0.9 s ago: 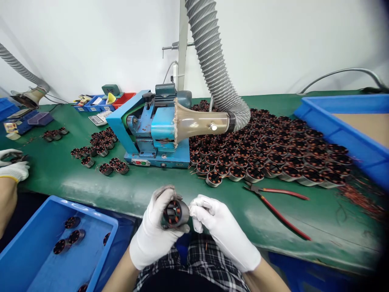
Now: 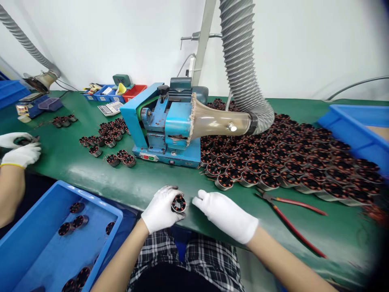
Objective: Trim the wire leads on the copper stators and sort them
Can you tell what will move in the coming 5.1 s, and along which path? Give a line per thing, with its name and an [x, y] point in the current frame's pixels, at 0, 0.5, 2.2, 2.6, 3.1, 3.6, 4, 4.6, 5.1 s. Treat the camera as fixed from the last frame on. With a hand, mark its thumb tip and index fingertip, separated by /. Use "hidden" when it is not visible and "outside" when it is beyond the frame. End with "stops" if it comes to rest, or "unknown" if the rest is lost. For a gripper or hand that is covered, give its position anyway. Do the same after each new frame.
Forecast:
copper-wound stator: [179, 204] [181, 202] [178, 202] [178, 203] [178, 203] [177, 205] [177, 205] [178, 211] [196, 219]
left hand: [183, 216]/[184, 197] [182, 218]/[171, 187] [182, 214]/[182, 193] [182, 217]/[181, 191] [183, 216]/[181, 196] [185, 218]/[176, 204] [183, 219]/[179, 198] [186, 229]/[186, 202] [190, 267]/[203, 222]
right hand: [209, 205]/[200, 209] [180, 204]/[182, 194] [281, 171]/[283, 178] [183, 195]/[181, 200] [189, 199]/[186, 188] [191, 200]/[189, 204] [193, 188]/[189, 190] [193, 211]/[185, 215] [202, 215]/[205, 231]

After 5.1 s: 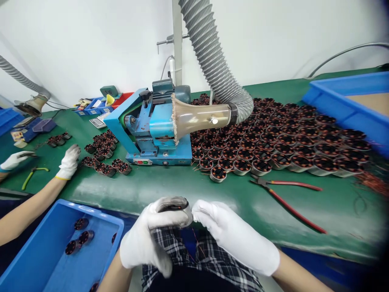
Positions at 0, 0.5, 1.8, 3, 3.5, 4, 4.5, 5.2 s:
copper-wound stator: [182, 215] [185, 216] [176, 211] [181, 214] [179, 208] [178, 205] stops
left hand: [177, 263]/[189, 218] [172, 235]/[180, 200] [185, 224]/[176, 193] [181, 221]/[185, 209] [184, 210]/[180, 198] [182, 216]/[181, 194] [185, 213]/[180, 196] [183, 211]/[178, 194]
right hand: [194, 211]/[199, 226] [197, 211]/[210, 231] [215, 222]/[212, 192] [209, 211]/[204, 218] [188, 209]/[192, 220] [210, 191]/[203, 190] [194, 197]/[188, 201] [199, 211]/[190, 212]

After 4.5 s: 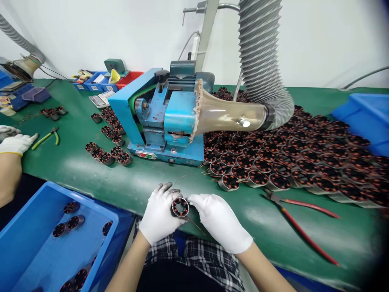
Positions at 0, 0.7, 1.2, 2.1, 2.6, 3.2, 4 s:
copper-wound stator: [180, 208] [178, 207] [177, 209] [191, 241] [194, 242] [188, 223] [177, 211]
left hand: [187, 219]/[184, 199] [185, 217]/[182, 197] [182, 220]/[183, 200] [183, 233]/[194, 215] [189, 245]/[200, 226] [183, 235]/[186, 222] [180, 225]/[169, 188]
right hand: [199, 203]/[192, 206] [203, 220]/[192, 218] [205, 205]/[199, 194] [206, 220]/[212, 238] [210, 228]/[219, 247] [204, 223]/[210, 238] [222, 207]/[216, 210]

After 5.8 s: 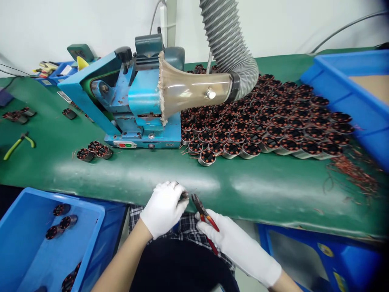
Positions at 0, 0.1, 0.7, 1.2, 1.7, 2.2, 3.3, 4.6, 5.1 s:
copper-wound stator: [182, 196] [182, 196] [182, 196] [177, 186] [162, 183] [171, 186] [175, 190] [183, 167] [194, 155]
red-handled cutting pliers: [205, 217] [202, 216] [201, 215] [242, 196] [246, 185] [214, 217] [192, 213] [297, 167] [280, 169]
left hand: [187, 198]/[183, 198] [186, 199]/[184, 199] [186, 199]/[184, 199] [181, 189]/[180, 185] [166, 217]/[168, 191] [174, 189]/[176, 189] [179, 191]/[179, 193] [181, 185]/[183, 171] [217, 188]/[215, 171]
right hand: [198, 224]/[199, 226] [197, 221]/[197, 224] [194, 219]/[195, 225] [225, 196]/[223, 196] [231, 188]/[228, 180] [207, 223]/[208, 230] [186, 217]/[186, 224] [286, 164]/[288, 166] [264, 168]/[270, 165]

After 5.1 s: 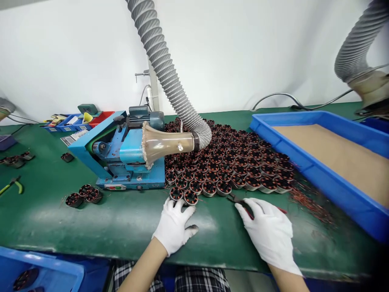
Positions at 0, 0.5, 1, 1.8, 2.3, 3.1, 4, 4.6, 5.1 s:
copper-wound stator: [176, 195] [170, 189] stops
copper-wound stator: [94, 195] [94, 195] [88, 198] [150, 235] [153, 233] [152, 232] stops
left hand: [198, 230]/[195, 210] [177, 228]/[181, 219] [97, 204]/[92, 194] [131, 215]/[137, 213] [159, 245]/[151, 210] [160, 245]/[149, 213] [158, 243]/[145, 208] [158, 241]/[147, 209] [157, 247]/[143, 210]
right hand: [234, 206]/[240, 203] [189, 212]/[190, 202] [156, 237]/[153, 235] [150, 245]/[157, 199] [163, 204]/[163, 204] [185, 194]/[185, 188] [162, 235]/[162, 231] [155, 237]/[158, 243] [167, 233]/[172, 242]

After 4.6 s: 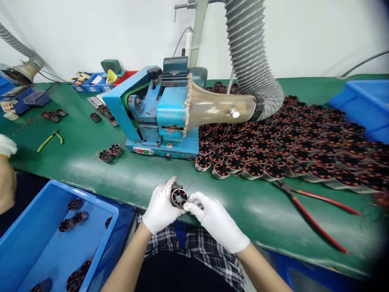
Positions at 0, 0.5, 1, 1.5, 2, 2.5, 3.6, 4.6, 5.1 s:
copper-wound stator: [179, 197] [180, 198] [185, 199] [191, 198] [190, 200] [190, 199] [187, 224] [188, 218] [176, 204]
left hand: [187, 207]/[177, 178] [186, 212]/[174, 177] [198, 213]/[198, 168] [189, 204]/[198, 193] [192, 203]/[195, 203] [190, 203]/[196, 201] [186, 232]/[200, 222] [190, 231]/[194, 202] [179, 215]/[181, 193]
right hand: [187, 204]/[189, 209] [197, 203]/[202, 211] [199, 215]/[185, 188] [194, 200]/[193, 210] [216, 194]/[214, 186] [198, 204]/[194, 206] [208, 211]/[213, 228] [207, 215]/[198, 216] [216, 184]/[208, 177]

